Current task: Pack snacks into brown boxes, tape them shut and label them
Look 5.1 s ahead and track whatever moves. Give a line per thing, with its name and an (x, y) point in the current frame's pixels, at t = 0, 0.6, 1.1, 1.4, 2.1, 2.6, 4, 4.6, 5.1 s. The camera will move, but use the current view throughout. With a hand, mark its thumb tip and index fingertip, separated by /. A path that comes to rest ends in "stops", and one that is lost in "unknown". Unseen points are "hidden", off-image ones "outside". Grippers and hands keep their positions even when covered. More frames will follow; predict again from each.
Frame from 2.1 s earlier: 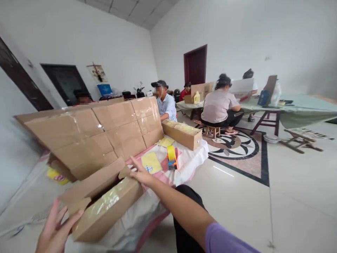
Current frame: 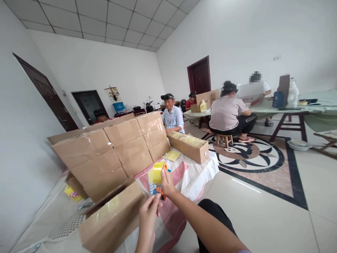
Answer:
brown cardboard box: (112, 219) (112, 219) (112, 219) (112, 219) (112, 219) (112, 219) (121, 209) (120, 208) (136, 208)
tape dispenser with yellow tape: (159, 179) (163, 179) (166, 182) (167, 179) (170, 172) stops
strip of clear tape: hidden hidden hidden (162, 202) (138, 201) (136, 196) (121, 196) hidden hidden
left hand: (160, 193)/(161, 195) (165, 201)/(165, 212) (166, 203)/(167, 210) (162, 205)/(161, 210) (133, 198)/(130, 191) (134, 205)/(131, 192) (125, 206)/(121, 200) (123, 210)/(119, 201) (110, 220)/(106, 204)
right hand: (162, 169)/(158, 176) (160, 163)/(162, 168) (166, 163)/(163, 167) unknown

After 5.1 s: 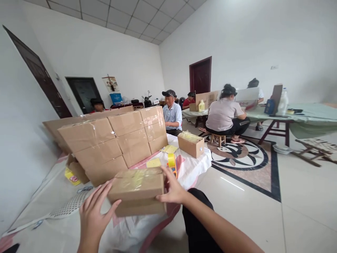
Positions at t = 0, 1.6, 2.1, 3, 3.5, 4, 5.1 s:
brown cardboard box: (138, 191) (114, 199) stops
yellow label sheet: (154, 164) (154, 164) (155, 164) (132, 165) (144, 161) (146, 157) (151, 162)

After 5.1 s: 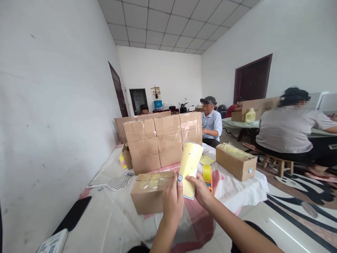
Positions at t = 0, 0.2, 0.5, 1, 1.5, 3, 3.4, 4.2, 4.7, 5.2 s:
yellow label sheet: (190, 169) (190, 168) (188, 167) (191, 168) (187, 167) (181, 172) (181, 171) (185, 165) stops
small blue-edged label: hidden hidden hidden hidden (178, 174) (172, 181) (171, 183) (169, 180) (167, 179) (171, 184)
left hand: (179, 183)/(178, 172) (178, 182)/(178, 172) (176, 180)/(178, 181) (176, 179)/(178, 180) (178, 179)/(179, 183) (174, 178)/(173, 180) (173, 180)/(172, 181) (169, 179)/(169, 179) (167, 179)/(168, 177) (178, 178)/(172, 176)
right hand: (186, 177)/(184, 172) (186, 176)/(184, 169) (187, 175)/(186, 169) (191, 170)/(192, 167) (187, 172)/(187, 167) (186, 169)/(187, 162) (180, 186)/(175, 174) (177, 186)/(175, 179) (177, 175)/(173, 168) (179, 180)/(173, 178)

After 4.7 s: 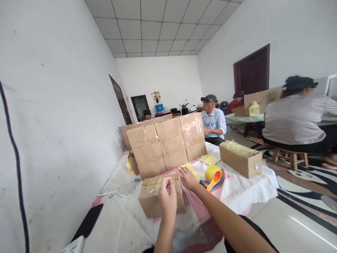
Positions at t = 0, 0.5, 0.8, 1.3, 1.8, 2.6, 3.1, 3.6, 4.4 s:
small blue-edged label: (171, 182) (174, 186) (179, 186) (178, 187) (180, 178) (187, 181) (183, 192) (181, 194) hidden
left hand: (171, 181)/(172, 180) (181, 180)/(176, 178) (185, 182)/(180, 175) (181, 186)/(178, 172) (176, 180)/(177, 184) (161, 178)/(159, 178) (148, 183)/(143, 183) stops
right hand: (182, 177)/(178, 170) (182, 182)/(176, 180) (187, 181)/(183, 181) (182, 186)/(181, 188) (182, 173)/(181, 177) (188, 180)/(188, 180) (184, 192)/(184, 190) unknown

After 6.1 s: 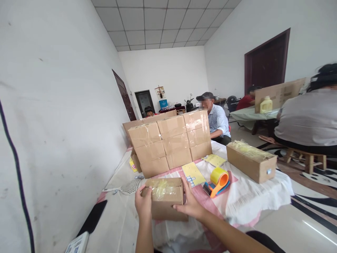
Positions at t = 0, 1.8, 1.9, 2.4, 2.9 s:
brown cardboard box: (166, 199) (307, 185) (303, 184) (261, 167) (239, 155)
brown cardboard box: (251, 162) (251, 162) (251, 162) (227, 148) (217, 143)
left hand: (149, 187)/(145, 186) (167, 185)/(167, 182) (166, 185)/(166, 182) (162, 183)/(162, 181) (164, 181)/(165, 180)
right hand: (174, 209)/(181, 176) (326, 196)/outside (320, 194)/outside (268, 172)/(293, 163) (242, 157)/(260, 150)

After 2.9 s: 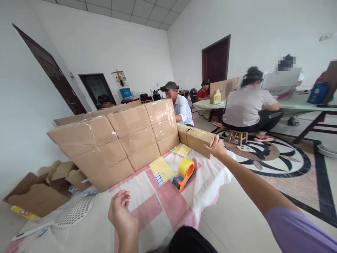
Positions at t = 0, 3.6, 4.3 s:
brown cardboard box: (37, 196) hidden (111, 195)
yellow snack box: (22, 212) (20, 196) (101, 186)
left hand: (121, 196)/(123, 193) (29, 205)/(17, 206) (86, 201)/(89, 191)

